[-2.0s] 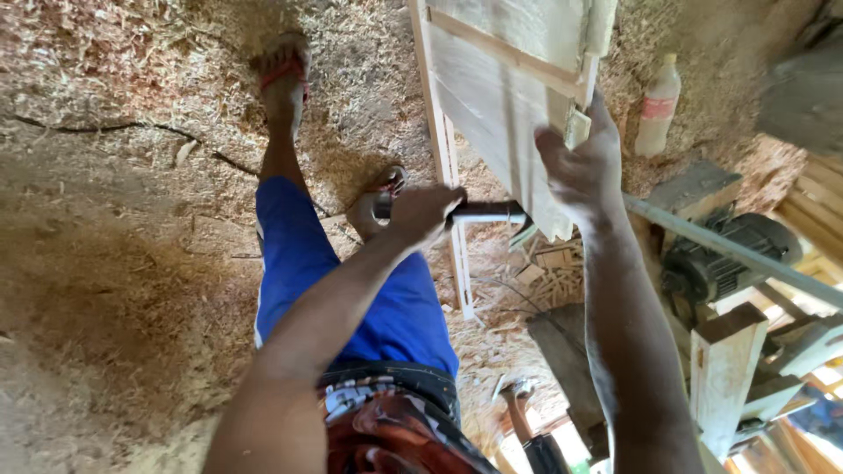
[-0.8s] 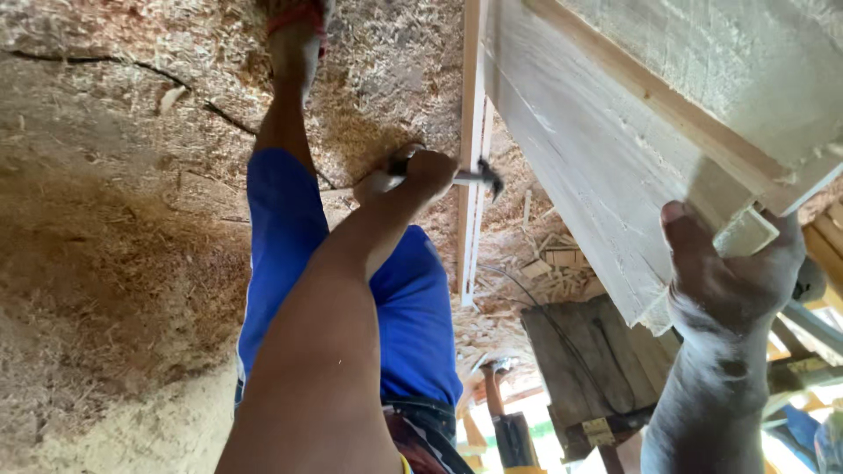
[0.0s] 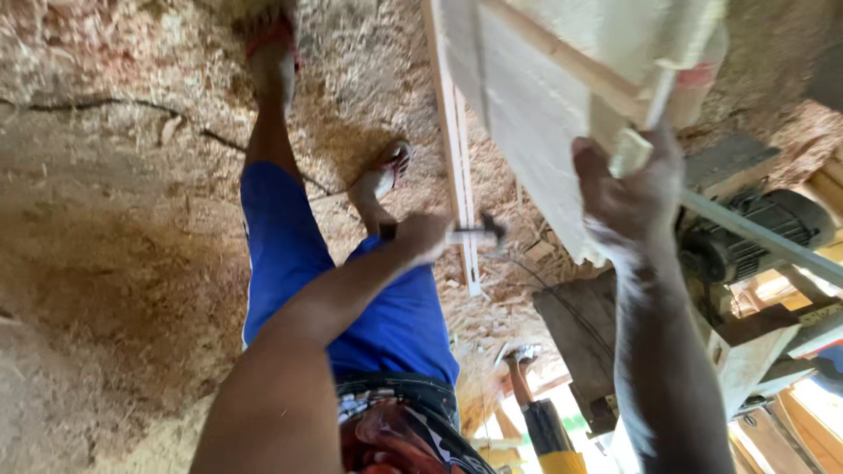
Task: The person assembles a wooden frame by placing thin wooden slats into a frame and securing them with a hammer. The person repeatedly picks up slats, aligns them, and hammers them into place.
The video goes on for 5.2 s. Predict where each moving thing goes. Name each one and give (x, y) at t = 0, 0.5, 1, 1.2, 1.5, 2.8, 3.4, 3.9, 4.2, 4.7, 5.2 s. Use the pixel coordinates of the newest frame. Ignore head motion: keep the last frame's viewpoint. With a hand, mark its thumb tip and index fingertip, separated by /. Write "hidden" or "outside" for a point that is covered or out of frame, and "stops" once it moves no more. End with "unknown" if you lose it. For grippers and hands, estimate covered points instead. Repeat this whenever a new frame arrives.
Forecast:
claw hammer with dark handle: (458, 233) (470, 240) (483, 207) (461, 204) (430, 111) (457, 225) (476, 191) (474, 205) (436, 174) (432, 109) (441, 142)
left hand: (450, 236)/(450, 222) (450, 242)/(459, 232) (469, 211)/(469, 194) (446, 216)/(450, 203) (437, 136)/(433, 134) (450, 230)/(447, 220) (451, 224)/(468, 205) (453, 201)/(464, 186) (435, 160)/(431, 160) (425, 125)/(426, 121) (433, 144)/(430, 139)
right hand: (584, 144)/(599, 114) (580, 127)/(598, 84) (581, 126)/(609, 73) (589, 131)/(606, 99) (598, 141)/(617, 122) (584, 139)/(598, 119) (588, 121)/(602, 66) (579, 121)/(596, 76) (602, 142)/(623, 128) (612, 132)/(630, 142) (606, 147)/(618, 147)

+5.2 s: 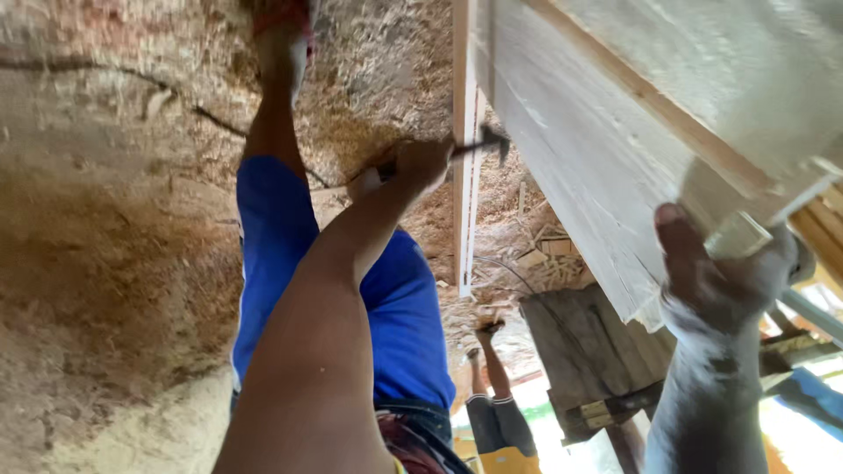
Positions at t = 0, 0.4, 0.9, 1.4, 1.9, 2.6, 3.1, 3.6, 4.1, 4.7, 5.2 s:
claw hammer with dark handle: (458, 151) (463, 165) (451, 178) (456, 241) (478, 240) (504, 262) (506, 234) (479, 237) (447, 145) (456, 147) (389, 176)
left hand: (450, 153)/(447, 147) (456, 158)/(448, 158) (453, 160)/(446, 162) (446, 247)/(443, 234) (456, 228)/(470, 216) (481, 250)/(495, 237) (485, 252)/(493, 240) (451, 234)/(464, 221) (458, 127)/(452, 124) (449, 133)/(449, 129) (382, 186)/(380, 173)
right hand: (673, 213)/(687, 215) (670, 210)/(690, 198) (668, 209)/(690, 198) (650, 187)/(663, 178) (649, 169)/(680, 114) (648, 163)/(666, 122) (651, 164)/(669, 106) (648, 159)/(664, 108) (683, 201)/(689, 215) (674, 205)/(685, 206) (627, 139)/(653, 110)

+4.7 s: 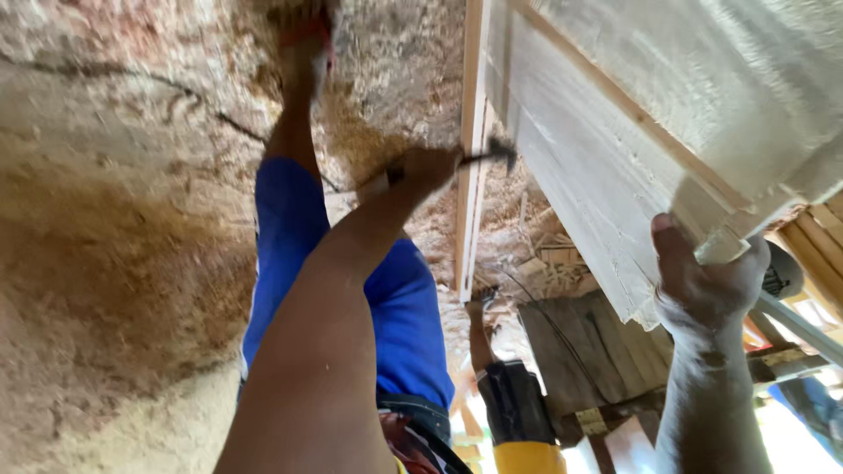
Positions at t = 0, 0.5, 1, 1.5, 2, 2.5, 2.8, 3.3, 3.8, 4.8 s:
claw hammer with dark handle: (465, 159) (403, 186) outside (11, 117) hidden hidden hidden hidden hidden hidden
left hand: (458, 146)/(458, 142) (396, 195)/(395, 183) outside (63, 179)/(54, 156) unknown
right hand: (666, 223)/(676, 225) (626, 162)/(650, 136) (605, 187)/(652, 159) (601, 192)/(656, 155) (615, 217)/(687, 194) (543, 268)/(604, 274) (415, 295)/(423, 291) (362, 280)/(364, 266) (430, 302)/(437, 291) (544, 259)/(531, 248)

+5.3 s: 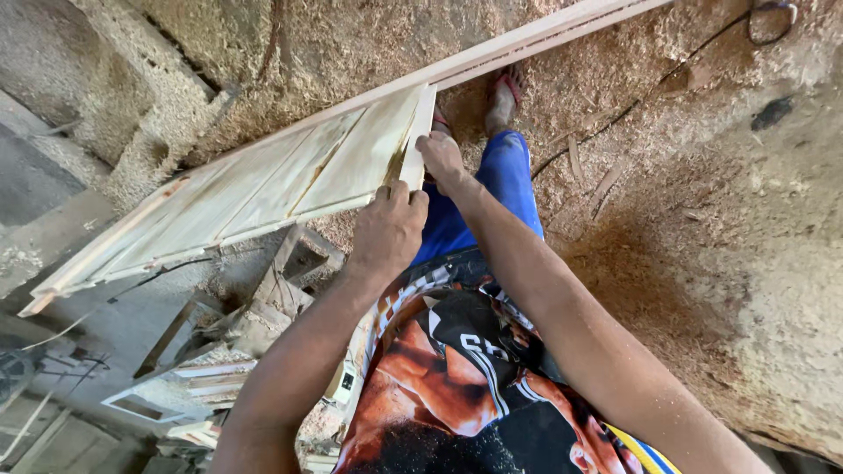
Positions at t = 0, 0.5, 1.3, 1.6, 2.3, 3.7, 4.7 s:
claw hammer with dark handle: hidden hidden hidden hidden hidden (321, 373) (424, 108)
thin pale wooden slat: (418, 142) (410, 132) (411, 107) (411, 101) (397, 115) hidden (396, 198)
left hand: (414, 212)/(413, 205) (411, 206)/(408, 199) (434, 176)/(427, 169) (439, 172)/(430, 151) (414, 179)/(408, 154) (335, 354)/(335, 354) (440, 75)/(435, 73)
right hand: (410, 139)/(406, 139) (409, 132)/(406, 136) (426, 130)/(421, 134) (426, 132)/(423, 134) (405, 140)/(405, 129) (369, 106)/(385, 74) (331, 123)/(337, 104)

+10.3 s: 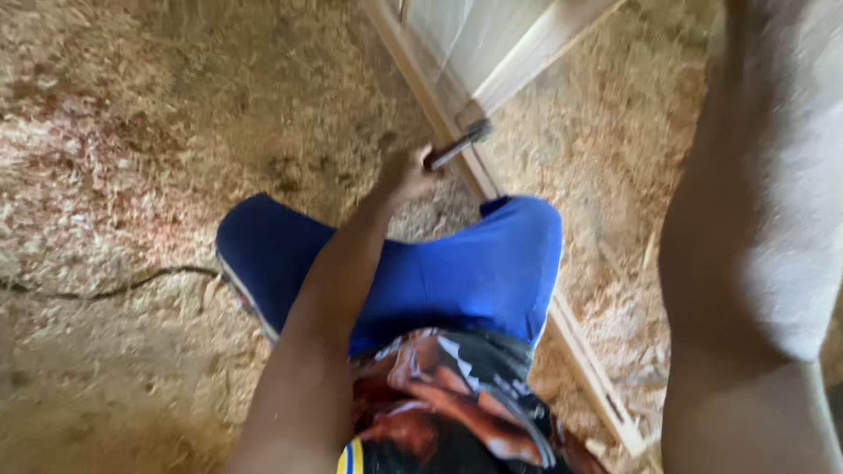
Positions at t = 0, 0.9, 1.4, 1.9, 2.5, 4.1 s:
claw hammer with dark handle: (449, 151) (510, 137) (504, 135) (479, 122) (518, 98) hidden
thin pale wooden slat: hidden hidden hidden (583, 9) outside (582, 2)
left hand: (466, 188)/(451, 176) (507, 156)/(496, 139) (493, 150)/(488, 143) (483, 147)/(477, 128) (530, 130)/(516, 117) unknown

